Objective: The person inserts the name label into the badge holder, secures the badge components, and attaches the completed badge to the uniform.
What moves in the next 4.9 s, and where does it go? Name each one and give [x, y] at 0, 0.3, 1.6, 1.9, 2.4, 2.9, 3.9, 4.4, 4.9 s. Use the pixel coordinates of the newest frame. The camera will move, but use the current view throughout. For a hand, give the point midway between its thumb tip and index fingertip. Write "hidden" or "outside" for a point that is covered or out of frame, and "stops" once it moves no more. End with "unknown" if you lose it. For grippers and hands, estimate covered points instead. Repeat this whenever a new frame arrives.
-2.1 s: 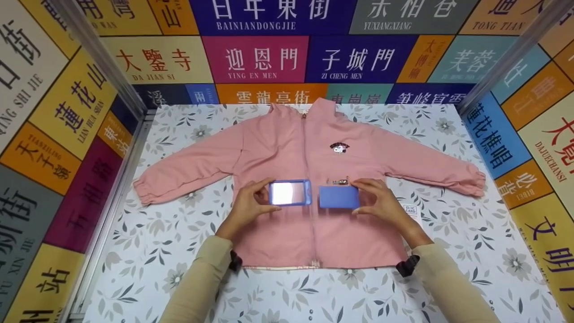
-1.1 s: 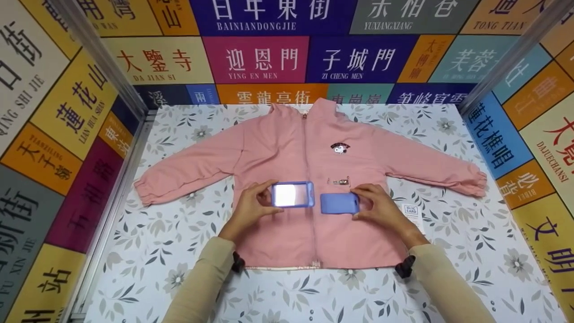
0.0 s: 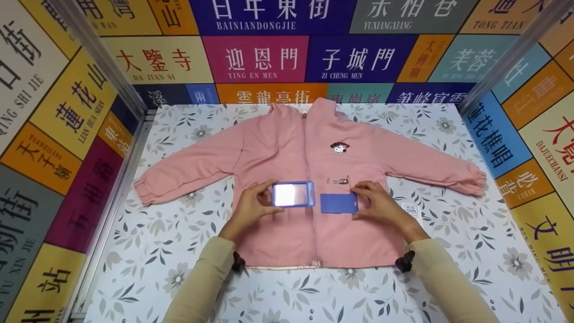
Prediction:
metal badge clip with clear strap: [340, 181] [340, 181] [340, 181] [340, 181] [340, 181] [343, 174] [341, 170] [341, 171] [337, 181]
right hand: [356, 198] [356, 199] [348, 175] [348, 176] [349, 177] [352, 172] [350, 169] [350, 170] [346, 177]

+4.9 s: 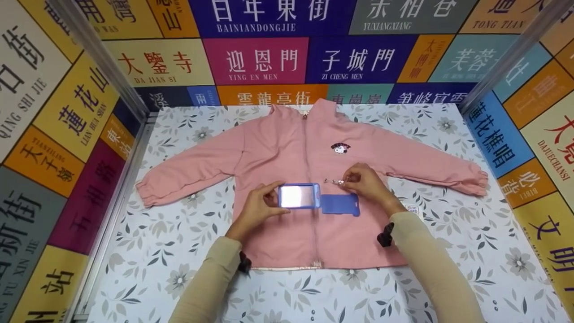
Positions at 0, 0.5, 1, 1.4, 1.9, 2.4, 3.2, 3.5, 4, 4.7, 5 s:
white printed name card: [413, 209] [413, 209] [413, 209] [413, 209] [413, 209] [413, 209] [416, 220] [415, 220] [420, 206] [378, 188] [347, 191]
right hand: [347, 178] [345, 180] [350, 172] [375, 181] [422, 198] [422, 202] [424, 203] [425, 204] [429, 190] [390, 179] [362, 183]

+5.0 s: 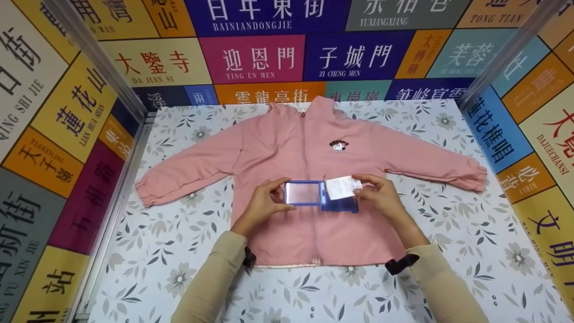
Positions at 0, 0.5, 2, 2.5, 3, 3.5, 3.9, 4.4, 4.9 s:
white printed name card: [343, 188] [334, 190] [318, 191] [317, 190] [317, 192] [313, 192] stops
right hand: [360, 179] [349, 183] [331, 185] [332, 183] [334, 185] [331, 187] [327, 187] [327, 185] [337, 180]

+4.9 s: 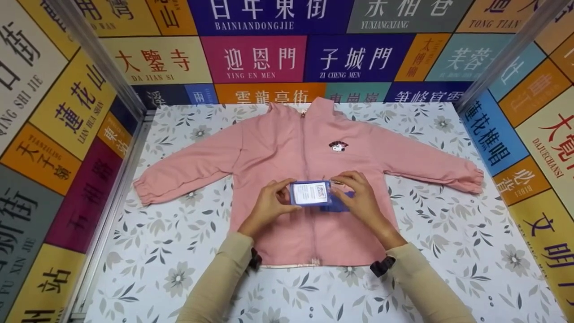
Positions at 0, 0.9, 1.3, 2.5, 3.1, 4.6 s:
right hand: [337, 180] [354, 198] [354, 199] [352, 189] [353, 189] [348, 191]

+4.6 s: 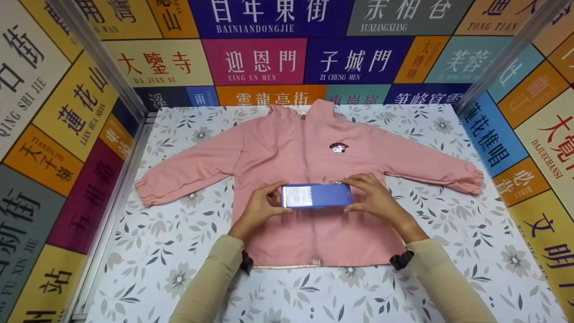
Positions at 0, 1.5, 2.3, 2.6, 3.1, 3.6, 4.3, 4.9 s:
blue badge holder frame with clear window: [301, 196] [305, 197] [307, 197] [307, 197] [308, 197] [308, 195] [309, 195] [311, 191]
blue badge holder back cover: [331, 195] [315, 196] [312, 197] [311, 197] [309, 197] [309, 195] [310, 194] hidden
white printed name card: [300, 196] [291, 197] [290, 197] hidden hidden hidden hidden [311, 193]
right hand: [348, 192] [332, 193] [329, 194] [328, 194] [327, 194] [329, 192] [331, 185] [332, 178]

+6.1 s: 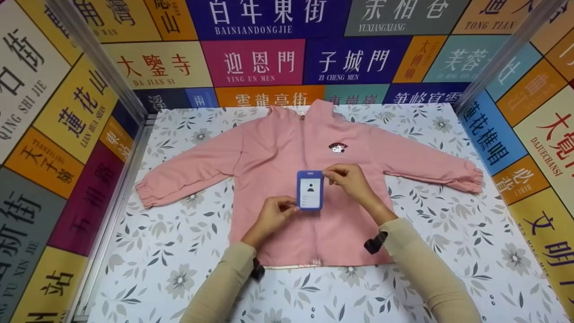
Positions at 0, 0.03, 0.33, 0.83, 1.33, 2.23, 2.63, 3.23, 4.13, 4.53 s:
metal badge clip with clear strap: [334, 182] [334, 182] [334, 182] [334, 182] [335, 182] [336, 182] [335, 182] [336, 174] stops
right hand: [329, 169] [330, 168] [340, 160] [347, 170] [348, 176] [349, 177] [348, 177] [347, 173] [347, 158] [344, 159]

